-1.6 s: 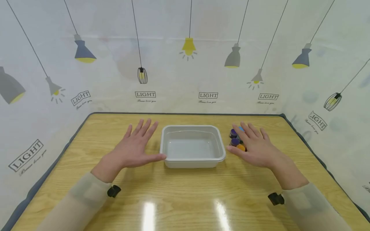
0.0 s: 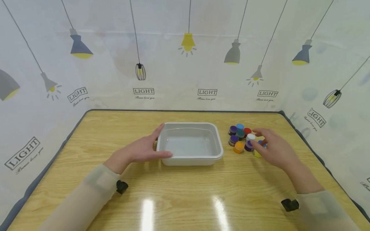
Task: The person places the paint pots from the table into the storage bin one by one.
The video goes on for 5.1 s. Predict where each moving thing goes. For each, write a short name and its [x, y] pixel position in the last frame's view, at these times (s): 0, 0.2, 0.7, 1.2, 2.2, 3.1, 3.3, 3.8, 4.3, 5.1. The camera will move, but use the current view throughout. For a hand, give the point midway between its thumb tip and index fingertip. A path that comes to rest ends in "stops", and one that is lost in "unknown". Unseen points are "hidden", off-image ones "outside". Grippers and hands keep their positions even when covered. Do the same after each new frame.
yellow-lidded paint pot: [258, 153] [258, 153] [259, 151] [256, 153] [240, 140] [191, 134] [184, 134] [174, 140] [173, 140] [171, 140]
right hand: [248, 136] [255, 136] [256, 149] [252, 151] [238, 139] [192, 132] [185, 133] [175, 138] stops

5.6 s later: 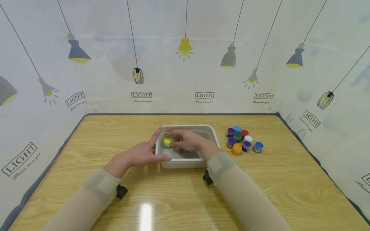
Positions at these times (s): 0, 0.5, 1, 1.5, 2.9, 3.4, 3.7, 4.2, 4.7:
blue-lidded paint pot: [258, 147] [258, 147] [258, 147] hidden [258, 147] [260, 143] [252, 141] [231, 139] [206, 139]
right hand: [170, 140] [174, 136] [202, 131] [238, 135] [254, 144] [255, 141] [250, 139] [229, 138] [207, 138]

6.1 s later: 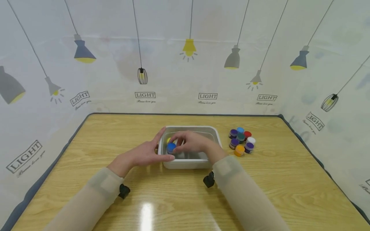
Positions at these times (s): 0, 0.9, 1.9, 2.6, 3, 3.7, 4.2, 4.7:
right hand: [172, 146] [172, 147] [172, 147] [189, 134] [216, 132] [239, 145] [239, 147] [240, 150]

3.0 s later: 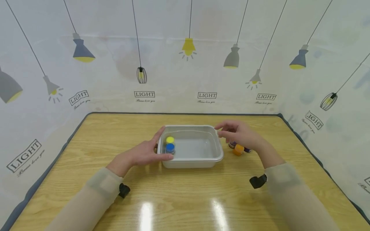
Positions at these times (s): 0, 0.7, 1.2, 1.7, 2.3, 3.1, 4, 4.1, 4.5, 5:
orange-lidded paint pot: [239, 150] [239, 150] [238, 150] [240, 153] [239, 151] [222, 139] [190, 142] [187, 142] [176, 148] [173, 150]
right hand: [215, 131] [239, 144] [239, 146] [239, 149] [238, 150] [221, 140] [190, 142] [187, 143] [178, 147] [175, 148]

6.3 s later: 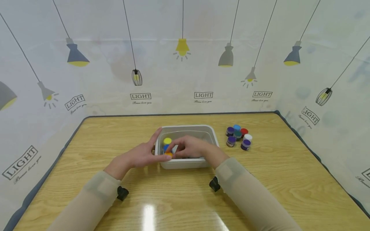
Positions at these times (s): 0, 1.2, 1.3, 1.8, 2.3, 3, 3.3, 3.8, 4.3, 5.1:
purple-lidded paint pot: [246, 145] [246, 145] [246, 145] [246, 145] [246, 145] [245, 145] [245, 146] [244, 148] [238, 137] [196, 133]
right hand: [171, 153] [188, 138] [195, 137] [225, 137] [243, 140] [244, 141] [243, 143] [243, 144] [237, 135] [198, 133]

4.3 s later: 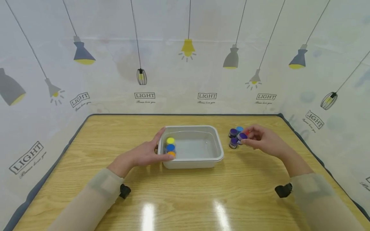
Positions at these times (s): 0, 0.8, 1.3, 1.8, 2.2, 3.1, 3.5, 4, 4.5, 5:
purple-lidded paint pot: [242, 139] [200, 134] [182, 138] [180, 143] stops
right hand: [240, 137] [201, 133] [183, 136] [180, 142] [180, 140] [180, 140] [178, 140] [180, 133] [201, 130] [233, 134]

